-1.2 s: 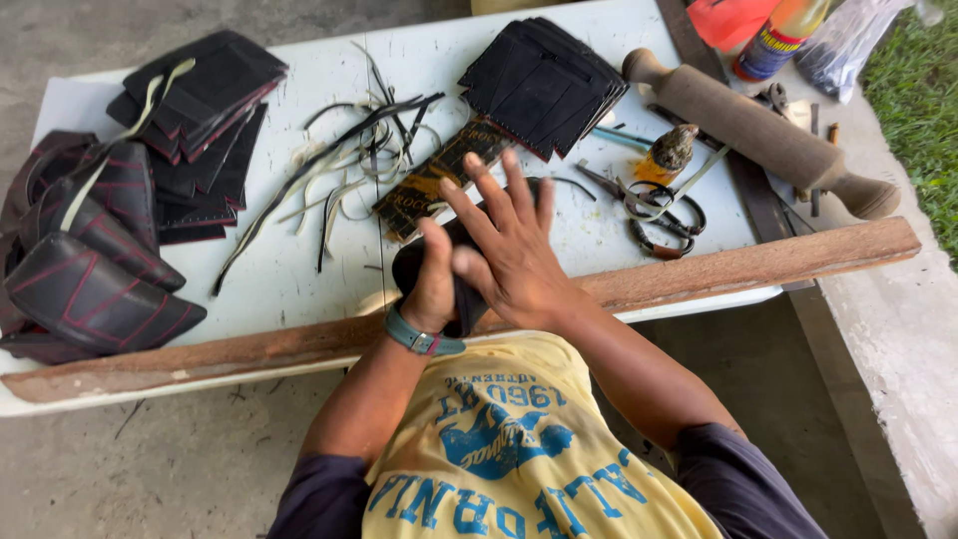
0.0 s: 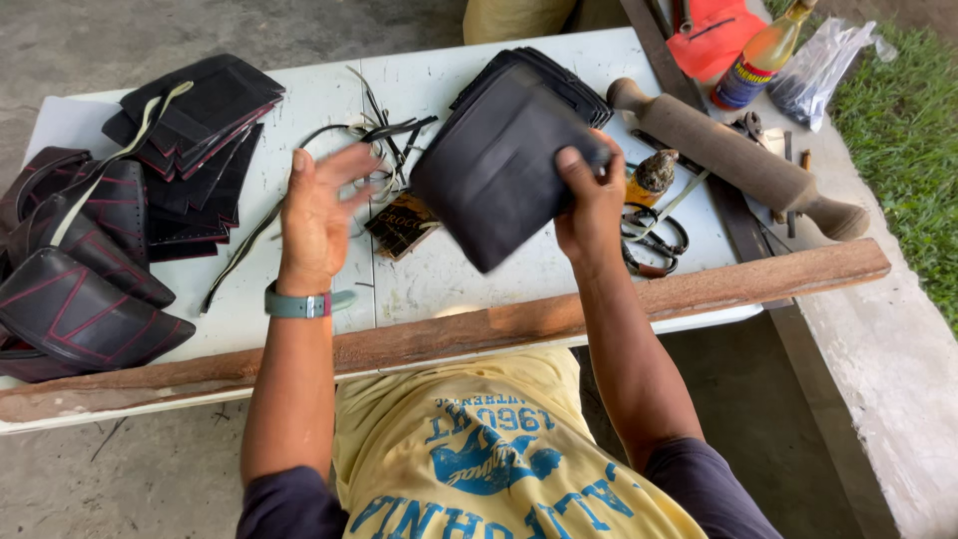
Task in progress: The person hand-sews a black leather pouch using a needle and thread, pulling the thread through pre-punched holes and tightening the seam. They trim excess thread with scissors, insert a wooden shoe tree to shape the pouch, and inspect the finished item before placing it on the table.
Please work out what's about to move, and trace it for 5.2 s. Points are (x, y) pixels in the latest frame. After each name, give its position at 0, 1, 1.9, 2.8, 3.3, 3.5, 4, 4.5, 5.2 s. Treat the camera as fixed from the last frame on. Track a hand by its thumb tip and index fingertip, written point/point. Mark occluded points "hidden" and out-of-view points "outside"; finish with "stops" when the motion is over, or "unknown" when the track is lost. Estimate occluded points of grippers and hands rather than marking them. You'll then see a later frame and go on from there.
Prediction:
black leather zip pouch: (506, 165) (458, 142) (462, 166) (467, 186) (460, 177) (456, 181) (461, 190) (438, 193) (379, 44)
left hand: (302, 162)/(369, 145) (423, 123)/(440, 115) (411, 176)/(414, 144) (425, 186)/(428, 157) (414, 168)/(420, 165) (411, 169)/(422, 166) (417, 186)/(409, 171) (421, 209)/(391, 163) (273, 168)/(233, 122)
right hand: (569, 156)/(592, 130) (466, 245)/(492, 143) (607, 157)/(538, 144) (579, 173)/(522, 167) (566, 173)/(515, 178) (563, 173)/(511, 177) (494, 231)/(537, 164) (488, 231)/(517, 169) (456, 94)/(467, 55)

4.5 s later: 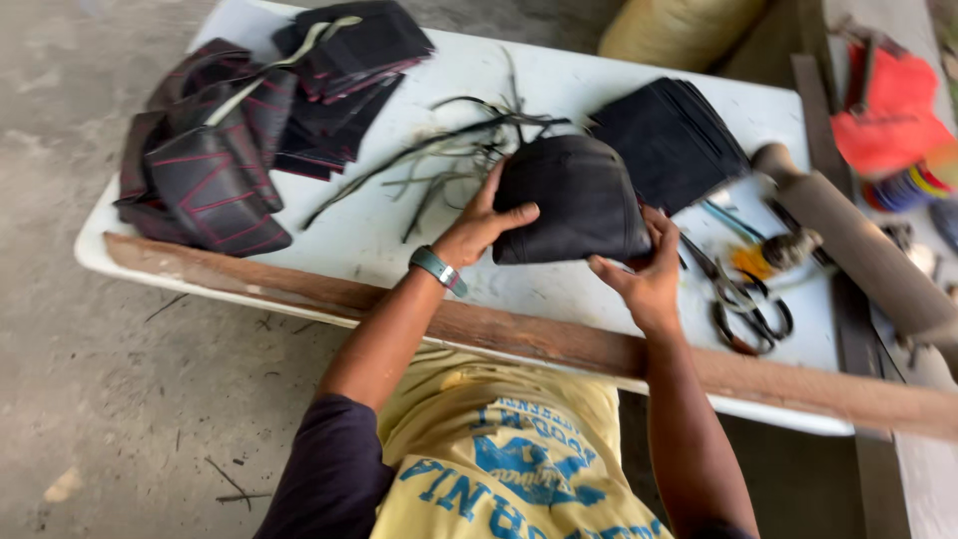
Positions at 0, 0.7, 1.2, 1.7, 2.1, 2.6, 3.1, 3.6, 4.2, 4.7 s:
black leather zip pouch: (569, 201) (563, 31) (467, 44) (478, 44) stops
flat black leather panel with zipper: (671, 142) (671, 142) (671, 142) (671, 142) (671, 142) (671, 142) (671, 142) (664, 119) (657, 127) (659, 135)
left hand: (529, 206)/(508, 150) (387, 117)/(367, 62) (404, 150)/(377, 100) (384, 149)/(363, 103) (457, 182)/(449, 143) (560, 311)/(562, 273) (528, 242)/(528, 182) (524, 242)/(524, 189) (525, 240)/(526, 194) (527, 243)/(530, 196)
right hand: (588, 250)/(638, 197) (608, 103)/(628, 66) (486, 74)/(511, 68) (506, 150)/(507, 116) (626, 200)/(622, 181) (704, 164)/(743, 134) (741, 135)/(739, 120) (721, 113)/(724, 122) (717, 134)/(712, 119) (733, 130)/(736, 133)

